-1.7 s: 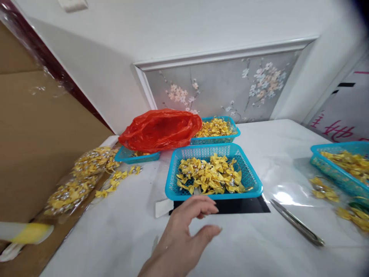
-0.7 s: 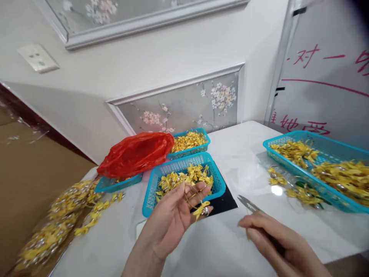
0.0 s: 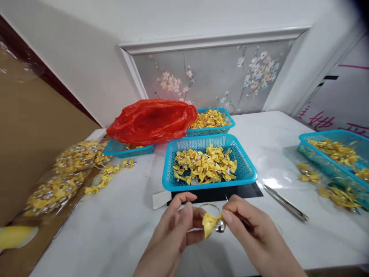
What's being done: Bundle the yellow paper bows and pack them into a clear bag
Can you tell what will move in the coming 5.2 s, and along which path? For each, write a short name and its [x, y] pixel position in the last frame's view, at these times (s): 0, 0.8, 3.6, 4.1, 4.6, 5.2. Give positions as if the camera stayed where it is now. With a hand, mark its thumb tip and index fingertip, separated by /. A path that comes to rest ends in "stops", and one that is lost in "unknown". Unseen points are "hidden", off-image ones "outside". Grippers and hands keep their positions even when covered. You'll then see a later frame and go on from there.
yellow bow with silver bell and wire ring: [212, 223] [205, 223] [224, 241] [219, 233] [217, 231] [199, 214]
left hand: [192, 200]/[197, 199] [200, 219]/[200, 222] [221, 241]/[223, 248] unknown
right hand: [225, 212]/[225, 231] [210, 230]/[213, 248] [225, 223]/[232, 247] [223, 219]/[230, 242] [222, 220]/[229, 240] [229, 225]/[225, 229]

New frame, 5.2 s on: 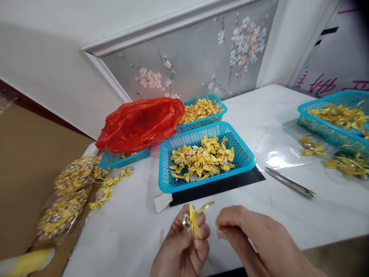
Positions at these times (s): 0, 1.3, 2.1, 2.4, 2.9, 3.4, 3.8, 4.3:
yellow bow with silver bell and wire ring: [193, 219] [190, 216] [206, 220] [206, 219] [205, 219] [208, 218] stops
left hand: [195, 226]/[190, 210] [193, 227]/[189, 216] [205, 227]/[197, 218] [206, 226]/[198, 217] [206, 225]/[200, 218] [207, 224]/[203, 220] stops
right hand: [225, 226]/[220, 232] [219, 217]/[201, 217] [222, 217]/[208, 230] [222, 216]/[212, 233] [216, 212]/[206, 226] [219, 217]/[205, 224] [219, 220]/[206, 224] [219, 219]/[208, 227]

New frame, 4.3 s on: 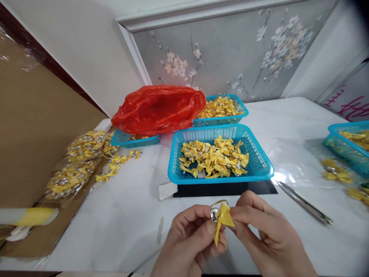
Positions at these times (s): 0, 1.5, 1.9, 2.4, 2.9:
yellow bow with silver bell and wire ring: [222, 215] [220, 219] [210, 221] [185, 203] [216, 233]
left hand: [220, 220]/[217, 217] [230, 226]/[220, 217] [222, 228]/[217, 220] [193, 205]/[189, 203] [224, 236]/[206, 219]
right hand: [231, 218]/[219, 224] [244, 227]/[229, 217] [222, 234]/[209, 241] unknown

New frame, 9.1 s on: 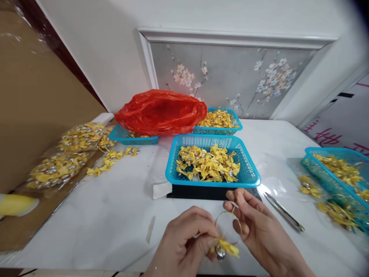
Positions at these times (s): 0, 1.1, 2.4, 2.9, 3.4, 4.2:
yellow bow with silver bell and wire ring: [225, 246] [207, 224] [209, 243] [208, 240] [209, 235] [204, 229]
sewing needle with thread: [234, 205] [226, 244] [236, 214] [236, 217] [221, 229] hidden
left hand: [215, 234]/[222, 251] [204, 217]/[202, 233] [209, 226]/[212, 242] [203, 225]/[207, 233] [217, 241]/[216, 241] [209, 234]/[203, 226]
right hand: [238, 194]/[237, 200] [239, 228]/[235, 199] [246, 213]/[238, 215] [246, 215]/[237, 216] [223, 229]/[221, 241] [241, 225]/[233, 225]

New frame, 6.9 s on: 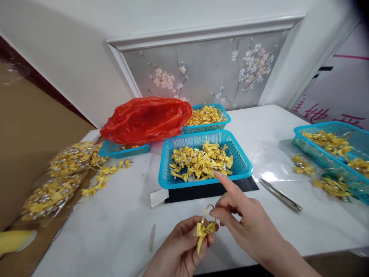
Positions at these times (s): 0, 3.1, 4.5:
yellow bow with silver bell and wire ring: [205, 229] [197, 216] [203, 217]
left hand: [206, 233]/[205, 221] [196, 214]/[195, 228] [201, 214]/[198, 232]
right hand: [218, 209]/[210, 176] [240, 233]/[228, 233] [213, 221]/[208, 231]

